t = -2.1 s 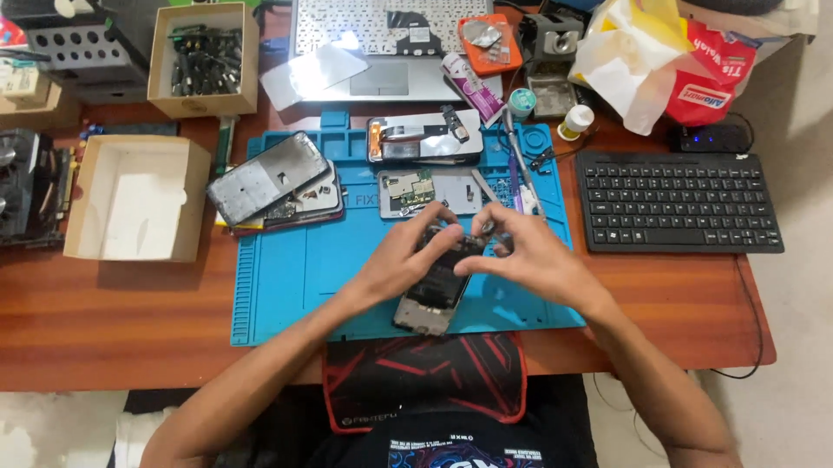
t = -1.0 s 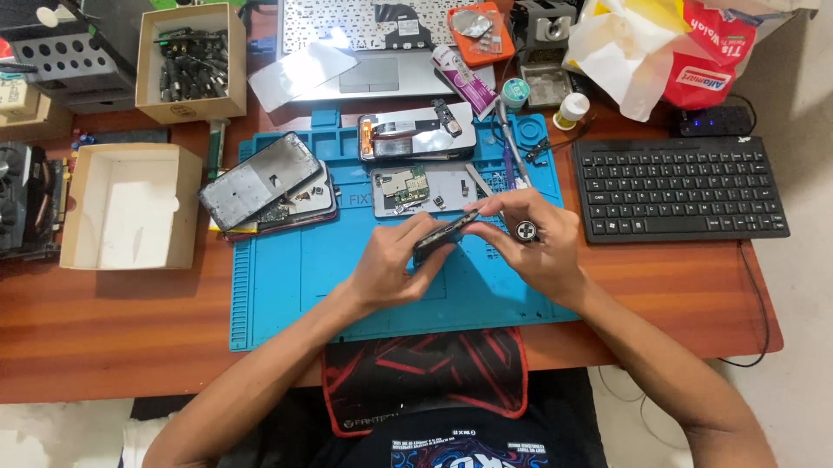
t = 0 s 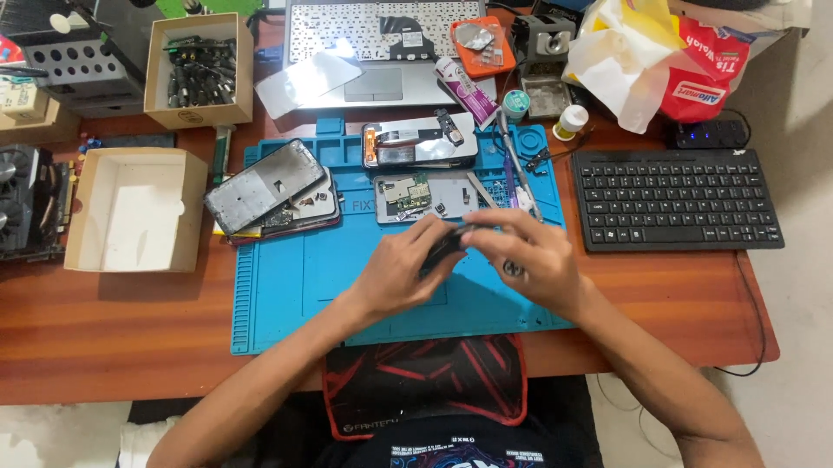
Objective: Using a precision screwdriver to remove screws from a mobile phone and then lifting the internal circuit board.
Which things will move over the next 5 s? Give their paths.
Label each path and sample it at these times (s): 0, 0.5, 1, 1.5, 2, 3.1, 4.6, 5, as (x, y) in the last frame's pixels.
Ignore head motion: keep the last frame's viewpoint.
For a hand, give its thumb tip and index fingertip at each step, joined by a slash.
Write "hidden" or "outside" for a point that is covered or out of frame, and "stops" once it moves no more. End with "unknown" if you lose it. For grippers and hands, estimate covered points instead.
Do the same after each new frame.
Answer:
opened smartphone with exposed battery: (441, 248) (446, 221) (443, 230) (444, 226) (446, 227) (444, 228) (437, 242) (450, 264)
precision screwdriver: (513, 268) (505, 226) (500, 226) (494, 227) (495, 228) (505, 224) (536, 218) (528, 223)
left hand: (458, 251)/(461, 241) (437, 230)/(448, 203) (423, 238)/(439, 215) (442, 235)/(432, 222) (445, 238)/(433, 231) (446, 235)/(432, 231) (448, 233)/(434, 232) (457, 230)/(449, 232)
right hand: (475, 231)/(460, 242) (470, 212)/(466, 202) (465, 221)/(465, 216) (463, 227)/(466, 213) (466, 230)/(467, 220) (461, 221)/(464, 221) (481, 205)/(481, 199) (482, 220)/(488, 239)

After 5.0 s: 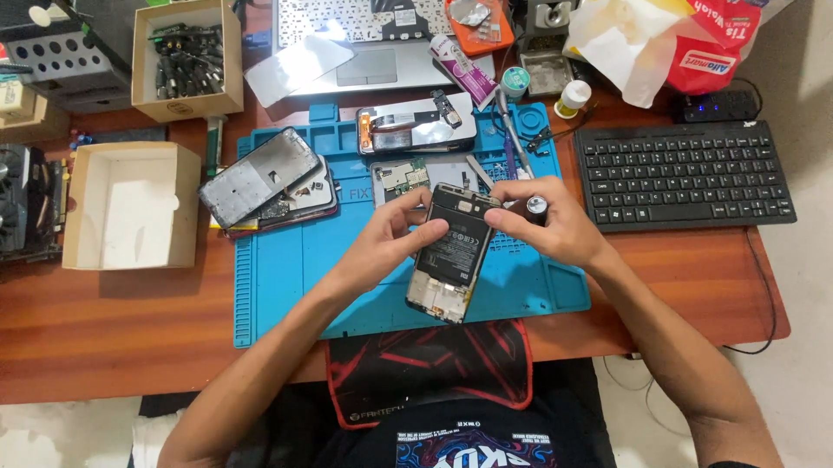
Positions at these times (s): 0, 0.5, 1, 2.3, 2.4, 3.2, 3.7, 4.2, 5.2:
opened smartphone with exposed battery: (450, 252) (460, 280) (463, 286) (424, 259) (423, 258) (426, 263) (428, 265) (433, 261) (432, 256)
precision screwdriver: (530, 207) (533, 222) (537, 229) (496, 227) (495, 226) (489, 233) (464, 244) (489, 231) (516, 208)
black phone circuit board cover: (461, 204) (469, 231) (473, 239) (440, 212) (439, 210) (447, 216) stops
left hand: (456, 217)/(448, 219) (468, 262)/(478, 233) (467, 269)/(484, 239) (458, 226)/(450, 230) (462, 232)/(455, 234) (437, 203)/(435, 197) (439, 202)/(447, 200) (436, 205)/(457, 219) (424, 209)/(457, 227)
right hand: (482, 205)/(489, 224) (492, 229)/(477, 234) (489, 247)/(508, 259) (464, 222)/(457, 207) (463, 222)/(457, 209) (458, 228)/(451, 211) (448, 233)/(448, 205) (471, 204)/(458, 197) (457, 216)/(466, 200)

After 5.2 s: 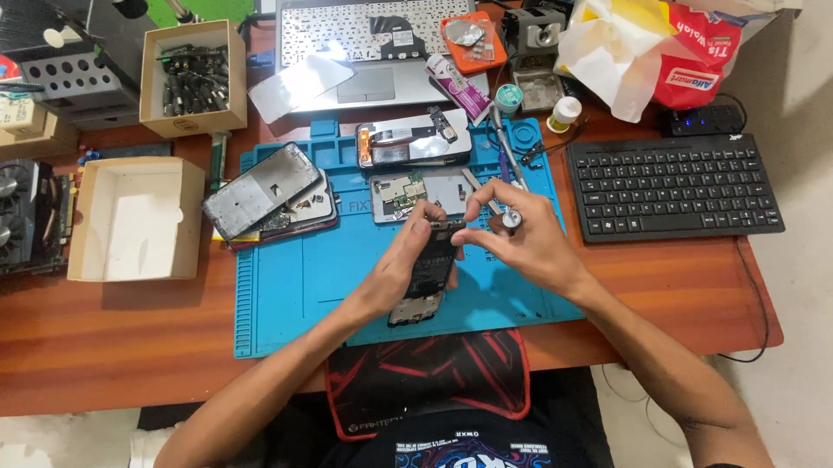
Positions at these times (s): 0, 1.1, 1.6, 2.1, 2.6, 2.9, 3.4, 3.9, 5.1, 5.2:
precision screwdriver: (509, 221) (529, 257) (521, 291) (519, 286) (524, 271) (522, 271) (522, 278) (545, 222) (475, 219) (470, 225)
black phone circuit board cover: (444, 231) hidden hidden hidden hidden hidden hidden (416, 216) (443, 241) (445, 241)
left hand: (420, 223)/(453, 240) (457, 272)/(452, 257) (445, 275)/(446, 258) (441, 272)/(446, 260) (441, 275)/(449, 266) (444, 273)/(449, 262) (445, 273)/(450, 262) (430, 241)/(447, 221) (442, 260)/(434, 233) (447, 256)/(430, 224)
right hand: (452, 229)/(460, 213) (464, 248)/(499, 256) (457, 256)/(491, 275) (454, 253)/(493, 272) (464, 258)/(501, 272) (463, 255)/(504, 271) (463, 257)/(506, 275) (489, 202)/(498, 195) (466, 228)/(479, 198) (468, 237)/(470, 224)

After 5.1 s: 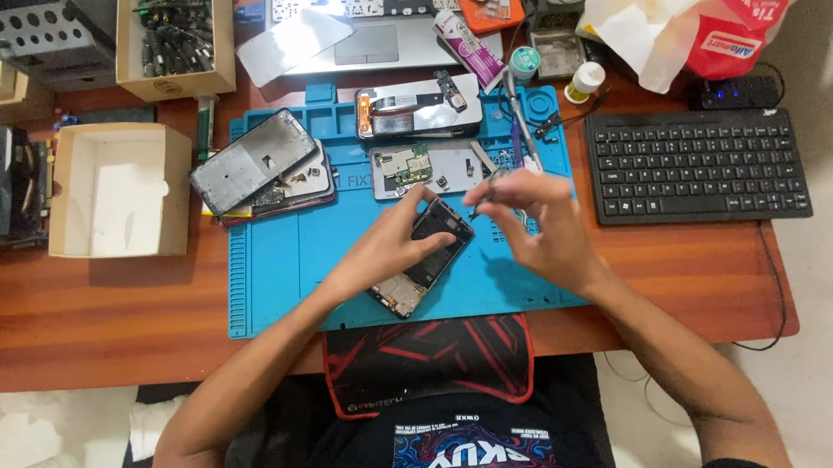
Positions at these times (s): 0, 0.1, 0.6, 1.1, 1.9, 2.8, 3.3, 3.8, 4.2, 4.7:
opened smartphone with exposed battery: (422, 257) (424, 255) (426, 247) (426, 248) (424, 249) (424, 251) (427, 252) (452, 265) (447, 271) (448, 277)
precision screwdriver: (485, 198) (480, 204) (483, 203) (489, 202) (489, 204) (491, 216) (527, 198) (536, 199) stops
black phone circuit board cover: (449, 220) (451, 219) (450, 216) (449, 218) (449, 218) (449, 219) (454, 221) (481, 228) (479, 233) (481, 241)
left hand: (447, 240)/(439, 210) (452, 236)/(435, 201) (445, 232)/(420, 203) (445, 233)/(423, 206) (446, 234)/(428, 206) (445, 232)/(428, 205) (446, 243)/(429, 216) (458, 245)/(454, 217) (460, 258)/(454, 224) (465, 265)/(461, 232)
right hand: (475, 207)/(491, 175) (476, 216)/(480, 203) (482, 206)/(488, 192) (484, 205)/(498, 192) (491, 204)/(499, 196) (481, 219)/(500, 213) (525, 171)/(550, 155) (529, 156)/(541, 137) (524, 160)/(533, 140) (524, 160)/(535, 142)

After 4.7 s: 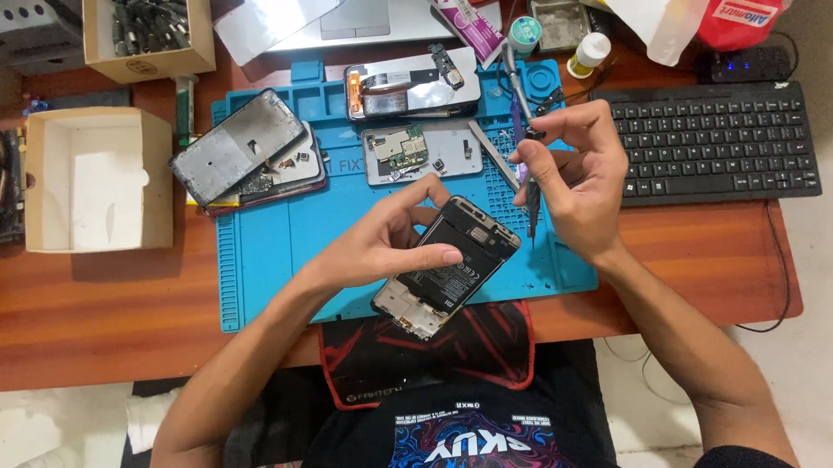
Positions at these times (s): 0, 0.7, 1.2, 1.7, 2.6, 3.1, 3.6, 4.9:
opened smartphone with exposed battery: (446, 268) (418, 245) stops
precision screwdriver: (534, 189) (491, 191) (485, 190) (477, 188) (478, 178) (475, 185) (464, 181) (511, 126)
black phone circuit board cover: (480, 229) (449, 213) stops
left hand: (464, 255)/(460, 220) (436, 227)/(426, 199) (435, 227)/(427, 199) (434, 227)/(427, 199) (438, 225)/(427, 199) (439, 222)/(426, 199) (437, 223)/(426, 199) (443, 227)/(430, 203)
right hand: (526, 141)/(537, 121) (498, 185)/(521, 177) (487, 185)/(506, 174) (470, 186)/(488, 179) (480, 174)/(486, 164) (476, 188)/(483, 177) (468, 192)/(463, 158) (495, 133)/(489, 121)

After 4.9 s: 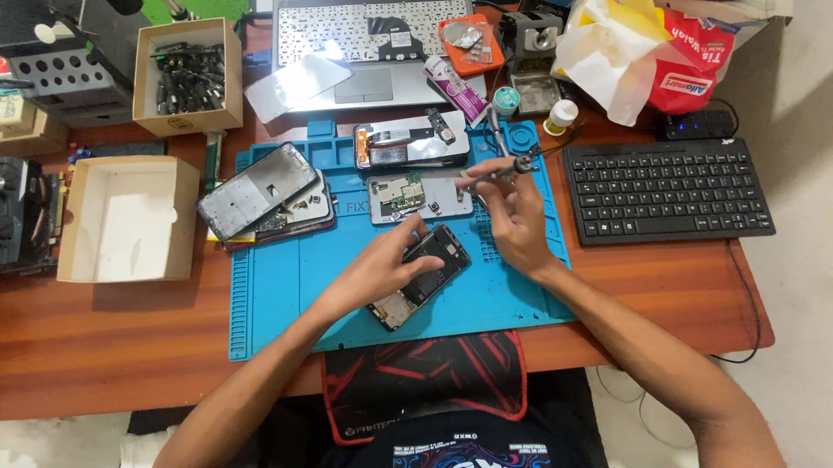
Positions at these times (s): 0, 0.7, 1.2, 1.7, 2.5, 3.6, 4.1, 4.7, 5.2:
opened smartphone with exposed battery: (419, 277) (430, 268) (429, 268) (425, 275) (422, 280) (445, 285) (405, 234) (415, 231) (441, 253)
precision screwdriver: (497, 174) (514, 239) (518, 214) (467, 225) (467, 221) (463, 223) (514, 180) (478, 199) (498, 189)
black phone circuit board cover: (449, 246) (459, 236) (458, 234) (457, 234) (456, 245) (462, 244) (488, 205) (456, 207) (430, 190)
left hand: (440, 261)/(429, 241) (446, 251)/(442, 230) (445, 248)/(436, 228) (448, 255)/(441, 236) (447, 262)/(440, 244) (450, 273)/(450, 210) (409, 220)/(405, 191) (417, 222)/(412, 193) (451, 242)/(454, 205)
right hand: (484, 180)/(478, 170) (489, 232)/(501, 220) (489, 216)/(494, 205) (450, 234)/(452, 209) (451, 234)/(451, 213) (463, 225)/(450, 214) (495, 177)/(496, 167) (461, 197)/(442, 188) (461, 202)/(454, 191)

